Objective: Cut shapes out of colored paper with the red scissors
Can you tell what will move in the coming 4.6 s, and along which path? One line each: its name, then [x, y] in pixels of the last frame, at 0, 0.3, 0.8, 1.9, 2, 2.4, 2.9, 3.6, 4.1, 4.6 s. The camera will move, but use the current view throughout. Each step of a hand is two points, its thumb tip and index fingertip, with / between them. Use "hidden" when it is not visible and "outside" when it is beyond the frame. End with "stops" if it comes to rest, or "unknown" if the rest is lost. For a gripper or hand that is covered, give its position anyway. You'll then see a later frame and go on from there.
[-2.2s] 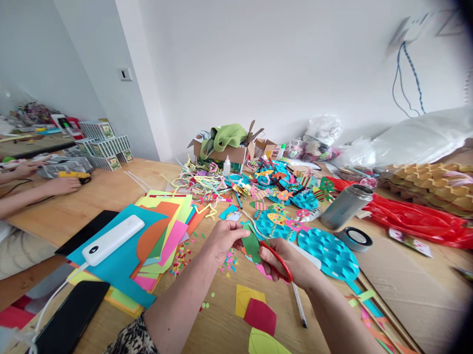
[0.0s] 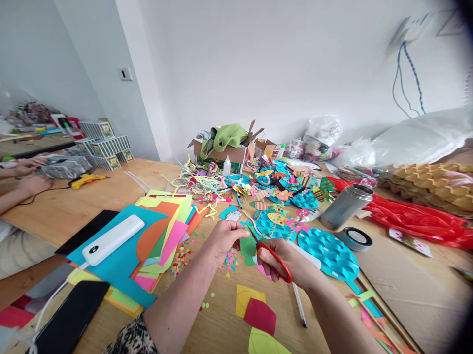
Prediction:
green paper piece: [248, 247] [248, 247] [248, 247] [248, 247] [248, 247] [248, 247] [248, 247] [243, 244] [243, 234] [238, 236]

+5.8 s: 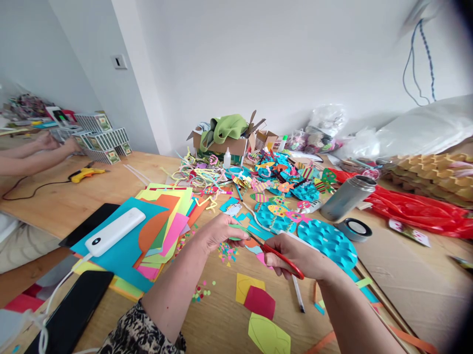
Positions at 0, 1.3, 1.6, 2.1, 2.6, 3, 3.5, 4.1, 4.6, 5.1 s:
red scissors: [275, 254] [277, 255] [277, 253] [278, 253] [275, 246] [273, 245] stops
green paper piece: [238, 234] [238, 233] [239, 231] [240, 234] [240, 233] [245, 237] [248, 236] stops
left hand: [254, 238]/[245, 238] [256, 239]/[247, 239] [256, 236]/[249, 234] [255, 232]/[249, 228] [253, 227]/[245, 224] [256, 228]/[248, 227] stops
right hand: [257, 259]/[273, 268] [258, 264]/[274, 267] [260, 262]/[278, 266] [260, 261]/[279, 267] [259, 250]/[271, 260] [259, 245]/[268, 259] [264, 236]/[264, 257] [263, 238]/[264, 257] [259, 240]/[266, 257] [255, 243]/[267, 258]

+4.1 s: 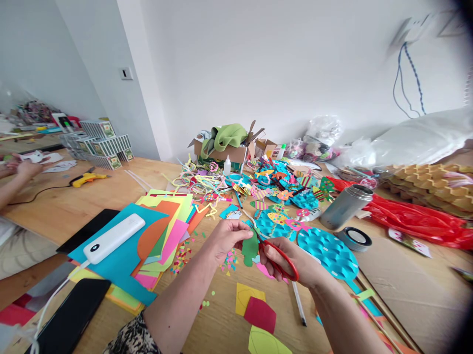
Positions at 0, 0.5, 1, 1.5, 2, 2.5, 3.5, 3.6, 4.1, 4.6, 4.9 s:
red scissors: [271, 251] [271, 251] [271, 251] [278, 249] [396, 319] outside [281, 269] [287, 247] [274, 244] [262, 240] [261, 240]
green paper piece: [250, 247] [250, 247] [250, 247] [248, 244] [248, 246] [262, 283] [255, 273] [262, 250] [261, 253] [254, 251] [253, 251]
left hand: [257, 234]/[250, 235] [258, 235]/[251, 236] [258, 235]/[251, 235] [258, 233]/[250, 233] [257, 231]/[249, 225] [271, 265]/[260, 252] [242, 278]/[235, 272] [237, 271]/[232, 268] [232, 269]/[232, 264] [234, 277]/[235, 264] [236, 281]/[237, 271]
right hand: [263, 246]/[265, 267] [259, 248]/[266, 266] [255, 252]/[267, 267] [261, 249]/[273, 263] [370, 319]/[379, 338] outside [260, 272]/[268, 264] [269, 254]/[273, 245] [271, 251]/[266, 247] [264, 242]/[260, 241] [265, 242]/[261, 241]

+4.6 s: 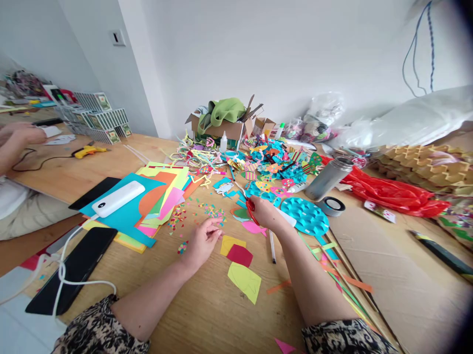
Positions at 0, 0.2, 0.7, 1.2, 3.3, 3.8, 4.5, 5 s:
red scissors: [250, 206] [249, 206] [250, 210] [285, 187] hidden [362, 204] [277, 203] [271, 188]
lime-yellow paper piece: [245, 281] [245, 281] [245, 281] [245, 281] [247, 296] [241, 253] [250, 210] [244, 187]
left hand: [221, 231]/[223, 222] [223, 234]/[225, 227] [222, 238]/[228, 234] [226, 244]/[237, 239] [244, 306]/[246, 293] [244, 261]/[246, 241] [258, 209]/[250, 207] [252, 189]/[247, 191]
right hand: [251, 207]/[248, 208] [252, 208]/[249, 207] [250, 213]/[249, 214] [264, 181]/[271, 189] unknown

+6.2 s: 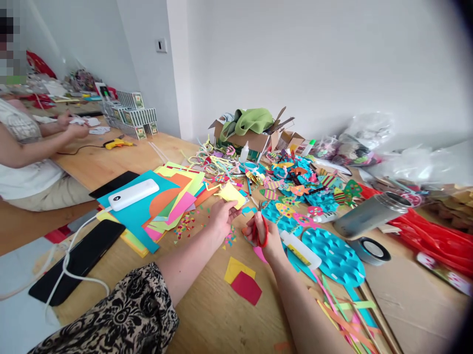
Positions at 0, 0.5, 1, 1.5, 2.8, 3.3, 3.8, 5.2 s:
red scissors: [261, 224] [255, 233] [256, 230] [252, 234] stops
left hand: [239, 202]/[234, 200] [243, 207]/[238, 205] [241, 205]/[237, 202] [245, 208]/[239, 204] [247, 210]/[242, 207] stops
right hand: [254, 211]/[248, 226] [245, 217]/[244, 236] [246, 216]/[243, 234] [241, 220]/[239, 236] stops

